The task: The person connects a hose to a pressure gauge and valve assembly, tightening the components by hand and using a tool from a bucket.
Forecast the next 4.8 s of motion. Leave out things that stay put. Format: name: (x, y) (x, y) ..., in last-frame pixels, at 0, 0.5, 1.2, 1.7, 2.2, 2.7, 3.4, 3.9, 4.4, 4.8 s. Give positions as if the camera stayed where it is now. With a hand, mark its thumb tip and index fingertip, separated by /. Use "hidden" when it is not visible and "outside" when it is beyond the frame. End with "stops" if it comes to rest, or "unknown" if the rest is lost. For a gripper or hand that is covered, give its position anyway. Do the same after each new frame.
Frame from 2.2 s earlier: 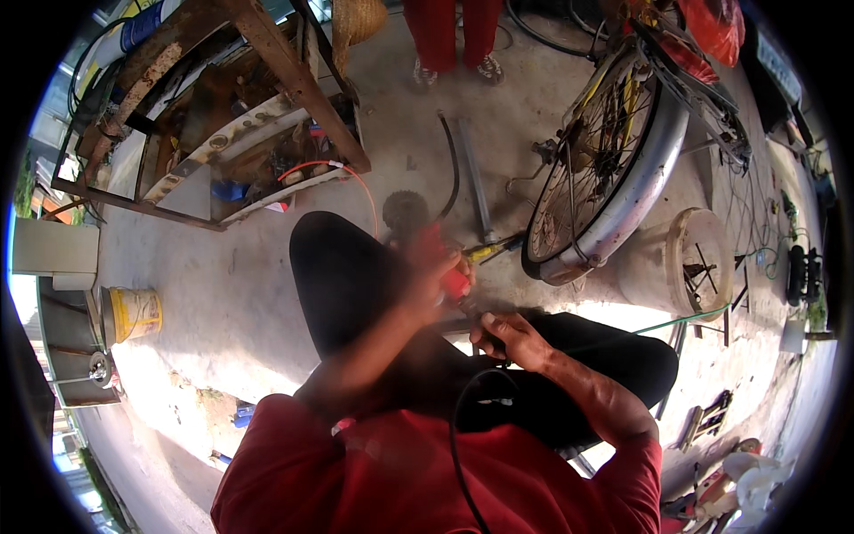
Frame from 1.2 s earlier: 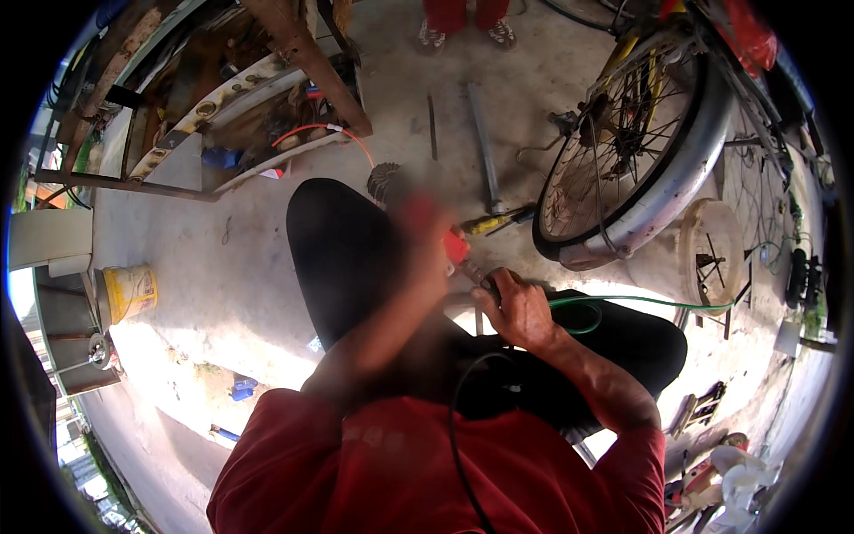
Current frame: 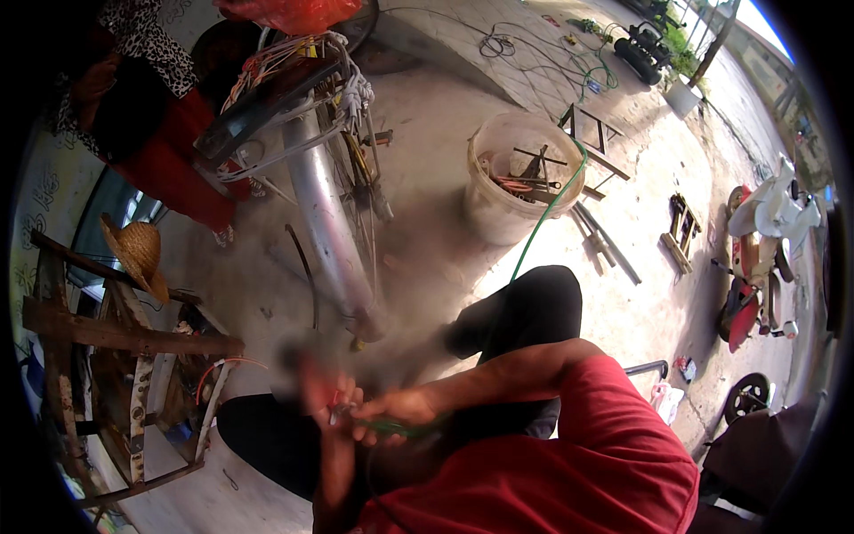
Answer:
red tire inflator gun with pressure gauge: (315, 383) (322, 382) (337, 379) hidden hidden hidden hidden hidden (422, 317) (431, 313)
green air hose: (394, 427) (479, 350) (463, 351) (448, 342) (429, 329) (426, 302) (432, 294) (410, 294) (429, 293) (433, 288)
metal T-handle wrench: (542, 158) (542, 158) (542, 158) (542, 158) (542, 158) (542, 158) (542, 158) (542, 178) (543, 179) (575, 151)
left hand: (305, 367)/(329, 378) (318, 368)/(334, 378) (327, 361)/(343, 370) (417, 371)/(416, 376) (523, 146)/(523, 152) (516, 169)/(513, 175) (509, 169)/(509, 177) (522, 169)/(518, 181) (502, 175)/(498, 180) (515, 159)/(511, 159)
right hand: (352, 410)/(358, 437) (362, 408)/(377, 418) (366, 401)/(379, 403) (405, 393)/(401, 385) (392, 385)/(387, 382) (381, 349)/(373, 351) (385, 344)/(379, 350) (365, 350)/(364, 353) (385, 343)/(378, 344) (397, 340)/(389, 343)

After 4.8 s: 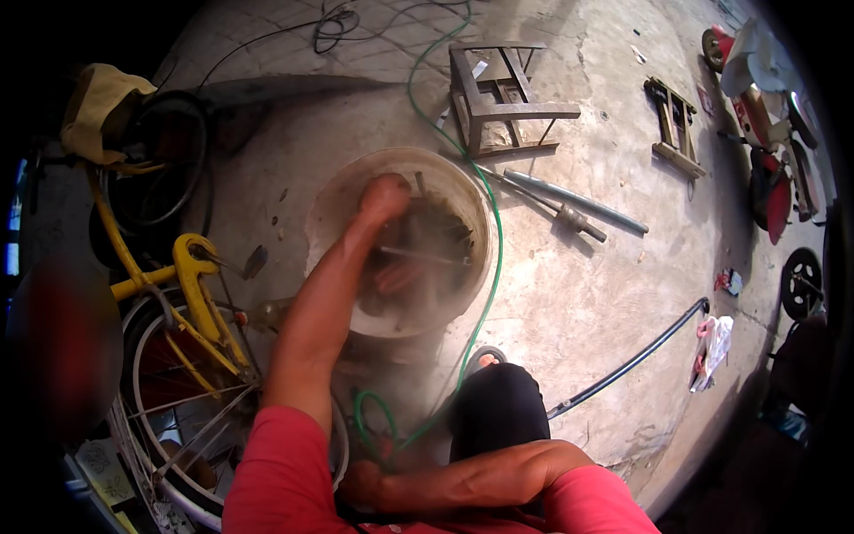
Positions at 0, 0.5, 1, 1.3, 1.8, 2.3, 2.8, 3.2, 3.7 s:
red tire inflator gun with pressure gauge: (383, 447) (386, 447) (389, 447) (392, 436) hidden hidden hidden (383, 498) (359, 503)
green air hose: (376, 418) (379, 421) (402, 410) (390, 409) (372, 401) (393, 389) (426, 425) (421, 469) (393, 481)
yellow-handled pliers: hidden hidden hidden hidden hidden (283, 132) outside (291, 524) (333, 455)
scrap of white tape: hidden hidden hidden hidden hidden (243, 194) outside (299, 530) hidden
left hand: (403, 191)/(401, 189) (414, 209)/(410, 207) (429, 214)/(427, 215) (424, 218)/(422, 215) (407, 201)/(411, 192) (243, 86)/(237, 89) outside (274, 514)/(274, 508) (326, 447)/(329, 448)
right hand: (355, 500)/(354, 496) (352, 502)/(352, 497) (357, 486)/(362, 485) (349, 491)/(354, 486) (338, 475)/(340, 471) (346, 465)/(345, 460) (370, 497)/(374, 488) (387, 500)/(398, 487) (363, 506)/(376, 490)

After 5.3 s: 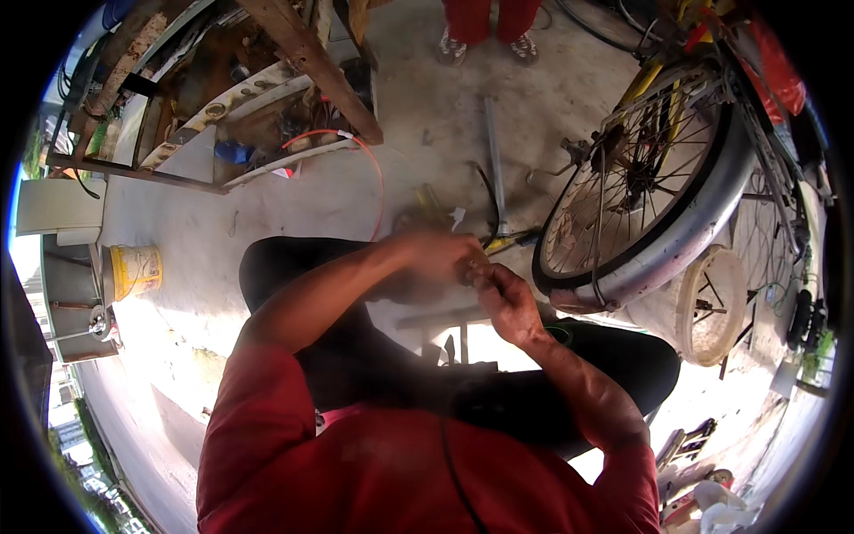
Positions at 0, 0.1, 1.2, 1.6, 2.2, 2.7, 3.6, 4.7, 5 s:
red tire inflator gun with pressure gauge: hidden hidden (471, 327) (469, 313) (491, 322) (481, 320) (492, 334) stops
green air hose: (558, 334) (566, 327) (532, 306) (558, 287) (553, 290) (543, 282) (545, 281) (554, 288) (524, 276)
yellow-handled pliers: (431, 207) (431, 207) (431, 207) (433, 209) (434, 211) (437, 183) (416, 275) (425, 269) (424, 265)
left hand: (458, 276)/(478, 267) (452, 287)/(473, 276) (477, 294)/(481, 274) (444, 196)/(443, 185) (425, 228)/(427, 220) (432, 199)/(422, 201) (407, 287)/(425, 276) (422, 281)/(443, 262) (408, 282)/(422, 259)
right hand: (480, 281)/(473, 277) (482, 282)/(474, 277) (461, 294)/(473, 263) (474, 279)/(481, 288) (482, 293)/(483, 296) (463, 278)/(468, 294) (461, 295)/(462, 301) (468, 308)/(465, 313) (474, 274)/(469, 263)

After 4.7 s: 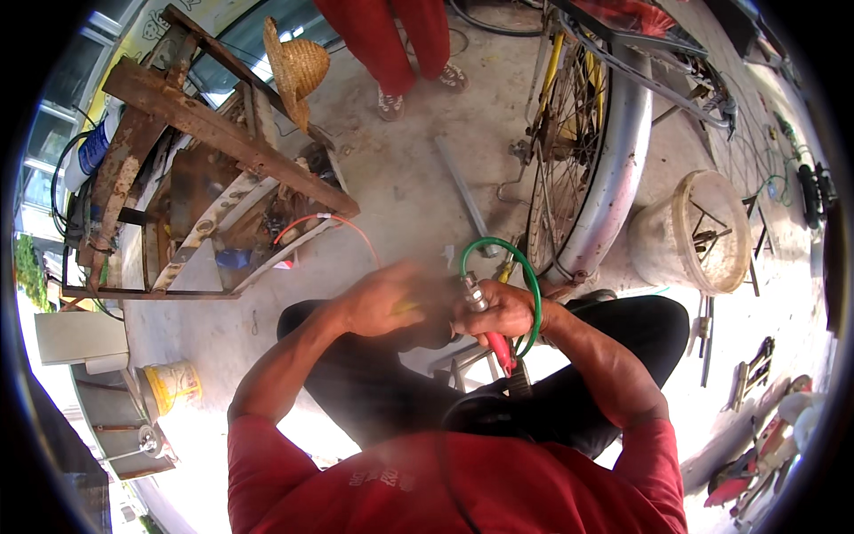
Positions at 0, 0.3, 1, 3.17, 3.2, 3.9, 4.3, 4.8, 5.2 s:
red tire inflator gun with pressure gauge: (499, 348) (502, 347) (499, 350) (484, 325) (484, 323) (485, 339) (475, 331) (466, 346) (457, 319)
green air hose: (532, 283) (507, 283) (529, 284) (525, 268) (525, 267) (521, 276) (514, 279) (504, 281) (524, 273)
yellow-handled pliers: (416, 307) (416, 305) (426, 303) (404, 223) (404, 222) (411, 234) stops
left hand: (416, 318)/(430, 296) (407, 323)/(413, 300) (430, 319)/(445, 289) (405, 234)/(399, 235) (405, 233)/(398, 233) (470, 284)/(484, 279) (468, 277)/(477, 273) (460, 291)/(473, 285) (467, 285)/(470, 251)
right hand: (458, 328)/(460, 334) (459, 297)/(455, 289) (455, 326)/(468, 331) (455, 289)/(463, 301) (455, 289)/(463, 300) (450, 312)/(444, 271) (454, 304)/(456, 269) (437, 314)/(436, 276) (443, 291)/(453, 279)

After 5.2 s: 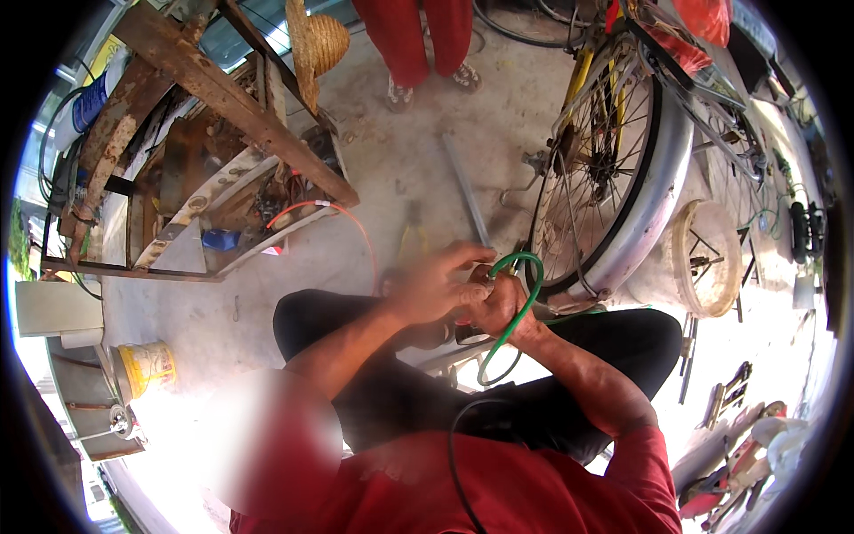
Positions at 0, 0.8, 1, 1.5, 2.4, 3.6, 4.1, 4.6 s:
red tire inflator gun with pressure gauge: (466, 324) (428, 309) (426, 316) (430, 300) (436, 239) (417, 220) (411, 223) (408, 235)
green air hose: (536, 283) (505, 386) (502, 400) (501, 387) (491, 385) (500, 365) (502, 377) (498, 362)
left hand: (483, 292)/(488, 257) (417, 308)/(432, 312) (424, 321)/(430, 326) (421, 305)/(434, 307) (454, 274)/(470, 257) (449, 242)/(451, 237) (443, 255)/(448, 248) (441, 259)/(440, 255)
right hand: (455, 295)/(463, 283) (477, 323)/(477, 327) (462, 358)/(470, 352) (453, 357)/(451, 361) (464, 324)/(453, 336) (471, 301)/(463, 316) (472, 309)/(454, 327) (457, 318)/(453, 314)

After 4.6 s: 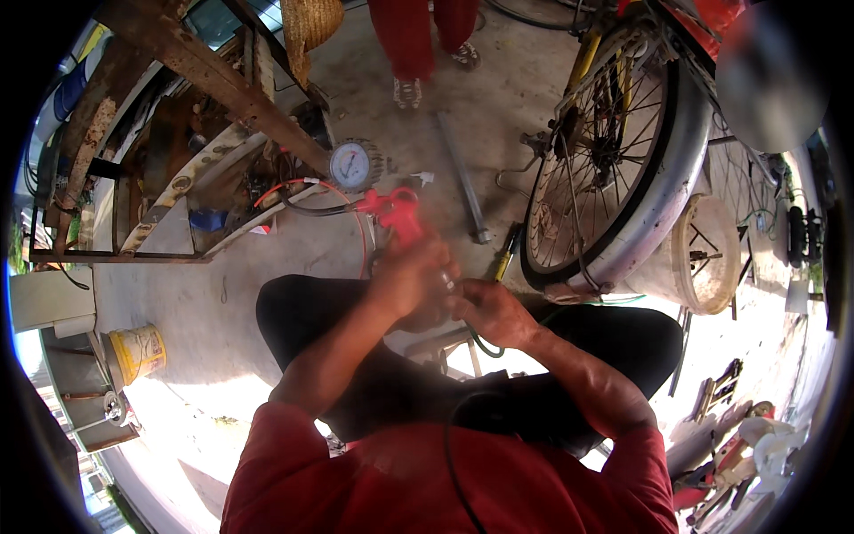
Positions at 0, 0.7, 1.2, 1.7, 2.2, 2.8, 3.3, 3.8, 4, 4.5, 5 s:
red tire inflator gun with pressure gauge: (399, 216) (389, 203) (400, 224) (403, 243) stops
green air hose: (491, 351) (475, 343) (482, 343) (486, 341) (491, 345) (496, 336) (504, 340) (499, 339) (499, 338) (497, 294) (511, 293)
left hand: (433, 242)/(432, 237) (428, 218)/(425, 218) (416, 246)/(413, 247) (416, 245)/(412, 250) (475, 291)/(471, 287) (456, 278)/(456, 273) (464, 293)/(463, 279) (464, 289)/(468, 278) (448, 242)/(456, 228) (434, 190)/(428, 182) (424, 188)/(428, 178)
right hand: (449, 305)/(445, 299) (459, 298)/(464, 287) (466, 302)/(462, 282) (471, 301)/(464, 275) (468, 303)/(476, 252) (470, 292)/(470, 290) (476, 291)/(472, 305) (478, 282)/(470, 294) (473, 287)/(467, 284) (468, 320)/(462, 310) (472, 323)/(468, 317)

